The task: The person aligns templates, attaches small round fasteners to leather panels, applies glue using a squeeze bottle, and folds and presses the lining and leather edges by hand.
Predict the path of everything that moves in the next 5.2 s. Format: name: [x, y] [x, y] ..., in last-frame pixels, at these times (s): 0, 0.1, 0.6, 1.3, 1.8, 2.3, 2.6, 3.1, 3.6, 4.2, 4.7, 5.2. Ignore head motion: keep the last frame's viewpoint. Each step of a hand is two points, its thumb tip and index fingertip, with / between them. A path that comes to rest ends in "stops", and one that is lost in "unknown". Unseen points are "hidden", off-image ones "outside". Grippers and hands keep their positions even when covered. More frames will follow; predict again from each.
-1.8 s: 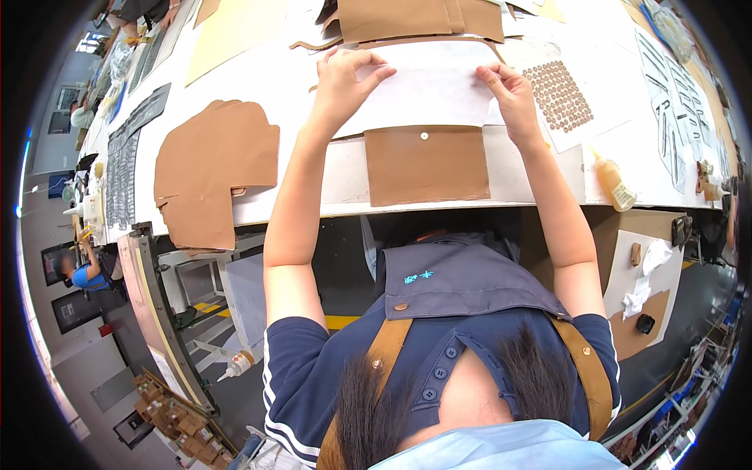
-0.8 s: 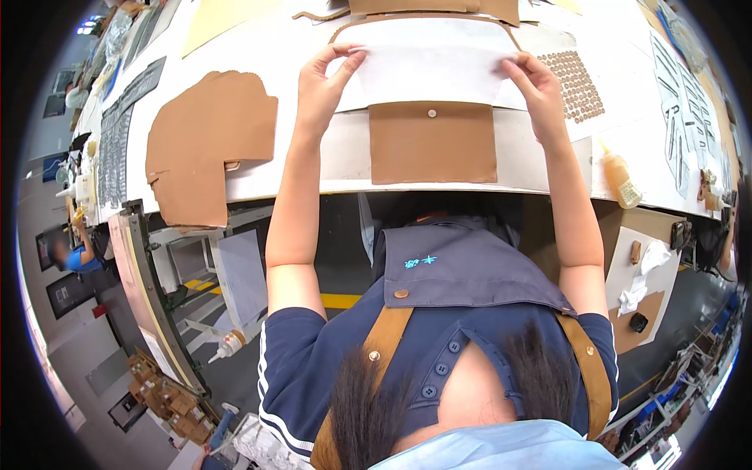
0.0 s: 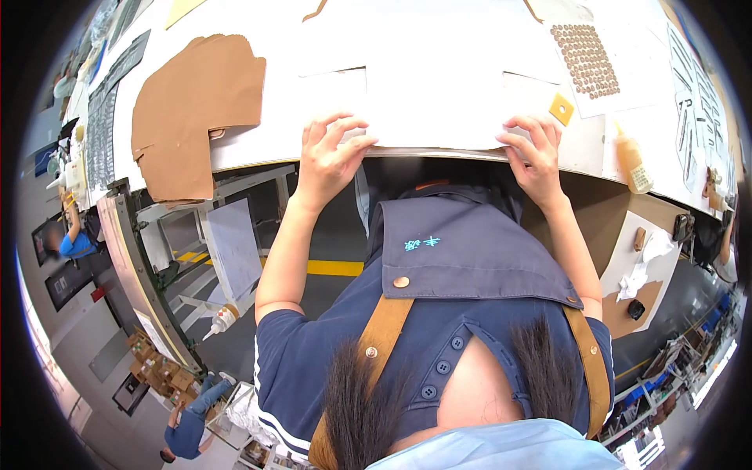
brown leather panel with white lining: [435, 59] [434, 60] [436, 57] [436, 58] [438, 54] [440, 48] [442, 50] [436, 54] [435, 53] [429, 52] [523, 44] [406, 52]
left hand: [363, 145]/[371, 141] [363, 147]/[373, 141] [364, 149]/[375, 143] [440, 193]/[443, 132] [492, 137]/[488, 82] [513, 135]/[499, 73] [523, 184]/[515, 117] [441, 101]/[404, 51] [478, 155]/[453, 93] [447, 144]/[416, 95] [458, 153]/[461, 86] [456, 132]/[477, 130]
right hand: [510, 147]/[503, 139] [509, 147]/[502, 139] [509, 149]/[506, 143] [485, 171]/[478, 139] [526, 156]/[524, 143] [539, 143]/[536, 130] [541, 143]/[537, 132] [542, 143]/[535, 133] [559, 95]/[540, 81] [546, 70]/[528, 70] [633, 62]/[632, 39] [364, 78]/[355, 65]

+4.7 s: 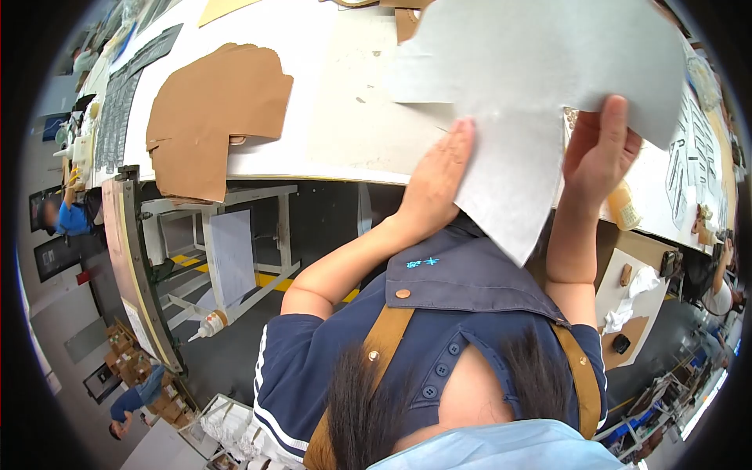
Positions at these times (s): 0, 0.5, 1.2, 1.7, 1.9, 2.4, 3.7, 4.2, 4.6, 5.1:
brown leather panel with white lining: [526, 94] [424, 91] [440, 108] [441, 111] [440, 112] [441, 112] [447, 111] stops
left hand: [461, 187]/[470, 127] [460, 167]/[479, 167] [419, 158]/[431, 138] [416, 162]/[425, 147] [419, 163]/[425, 152] [423, 166]/[431, 146] [408, 155]/[431, 133] [414, 157]/[432, 141] [412, 160]/[431, 143] [406, 151]/[432, 135]
right hand: [616, 110]/[617, 90] [386, 110]/[379, 97] [455, 154]/[446, 140] [453, 159]/[446, 145] [453, 161]/[445, 148] [451, 164]/[443, 148] [459, 157]/[449, 140] [453, 164]/[446, 152] [452, 154]/[442, 143] [455, 158]/[446, 143]

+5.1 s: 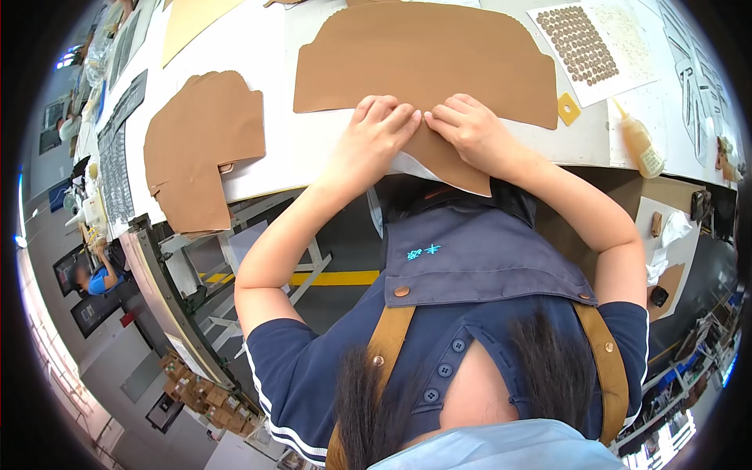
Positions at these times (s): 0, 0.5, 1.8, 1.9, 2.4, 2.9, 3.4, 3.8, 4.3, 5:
brown leather panel with white lining: [424, 83] [426, 83] [424, 81] [425, 81] [426, 82] [425, 86] [423, 87] [343, 66] [202, 129] [202, 129]
left hand: [390, 137]/[414, 114] [397, 143]/[416, 116] [399, 154]/[416, 126] [401, 151]/[418, 122] [396, 137]/[422, 113] [378, 156]/[386, 127] [330, 108]/[346, 101] [278, 79]/[279, 86] [157, 152]/[128, 175] outside
right hand: [445, 132]/[432, 118] [440, 141]/[437, 130] [441, 126]/[426, 117] [442, 128]/[426, 120] [450, 130]/[436, 118] [440, 140]/[426, 122] [484, 116]/[470, 107] [495, 118]/[484, 106] [479, 125]/[469, 114] [478, 139]/[467, 118]

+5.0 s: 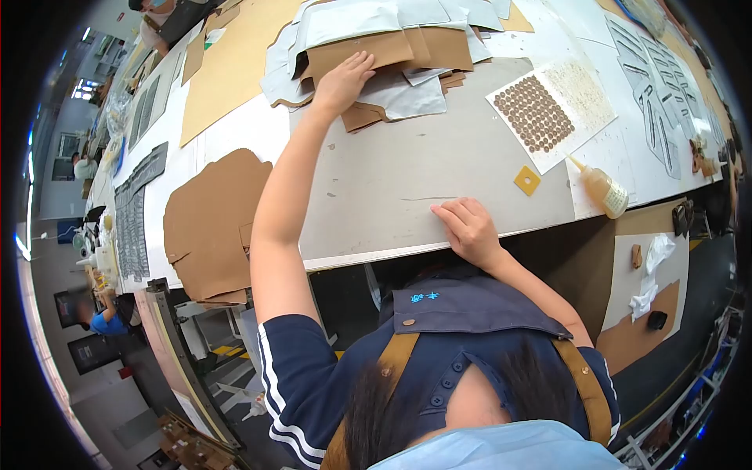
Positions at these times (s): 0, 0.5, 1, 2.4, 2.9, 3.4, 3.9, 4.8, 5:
brown leather panel with white lining: [358, 29] [388, 80] [405, 178] [401, 175] [404, 175] stops
small yellow square template with hole: [528, 181] [524, 182] [521, 183] [413, 198] stops
left hand: [369, 72]/[370, 54] [384, 134]/[395, 116] [440, 255]/[446, 229] [401, 219]/[404, 198] [400, 219]/[404, 198] [400, 219]/[405, 198] [408, 226]/[413, 205] stops
right hand: [449, 224]/[437, 208] [516, 191]/[517, 169] [518, 195]/[522, 168] [420, 209]/[418, 194] [422, 208]/[421, 200] [421, 208]/[421, 201] [450, 198]/[449, 190] [536, 152]/[537, 151] [542, 146]/[542, 144]

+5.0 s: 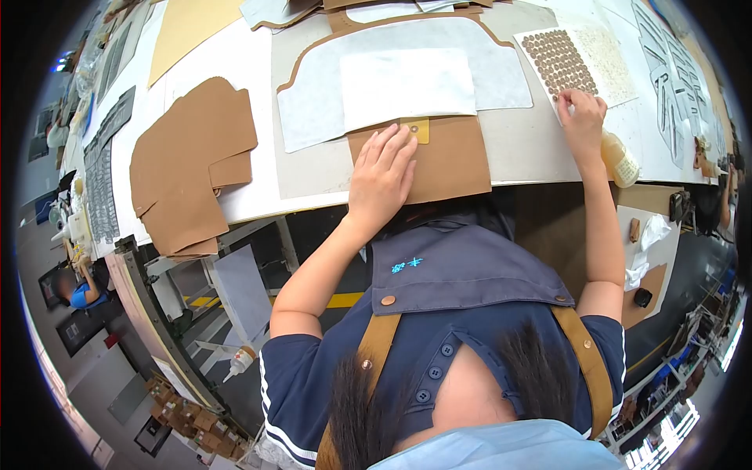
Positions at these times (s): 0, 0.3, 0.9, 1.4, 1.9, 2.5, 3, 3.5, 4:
small round brown fastener: hidden hidden hidden hidden hidden hidden [560, 102] [568, 113] [574, 115]
right hand: [561, 98]/[561, 96] [557, 102]/[558, 98] [561, 95]/[563, 94] [561, 103]/[561, 98] [555, 106]/[554, 100] [553, 113]/[551, 107] [551, 128]/[548, 123] [553, 142]/[551, 140] [555, 143]/[556, 143]

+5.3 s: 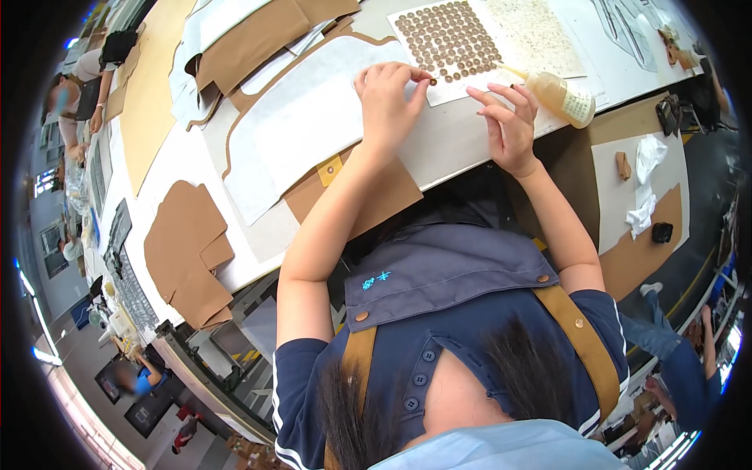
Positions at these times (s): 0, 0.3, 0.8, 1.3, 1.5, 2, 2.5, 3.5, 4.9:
small round brown fastener: [434, 81] [439, 87] [441, 95] [458, 95] [465, 95] [484, 95] [488, 91] [483, 97] [369, 181]
left hand: [424, 83]/[424, 79] [434, 87]/[433, 88] [437, 94]/[436, 96] [433, 103]/[439, 99] [434, 117]/[438, 107] [471, 101]/[464, 100] [474, 98]/[469, 97] [472, 100]/[467, 100] [362, 188]/[358, 186]
right hand: [486, 111]/[485, 112] [489, 106]/[489, 106] [481, 106]/[479, 102] [478, 105]/[476, 102] [486, 106]/[481, 104] [502, 110]/[497, 106] [510, 104]/[506, 99] [491, 117]/[487, 111] [416, 131]/[419, 131]

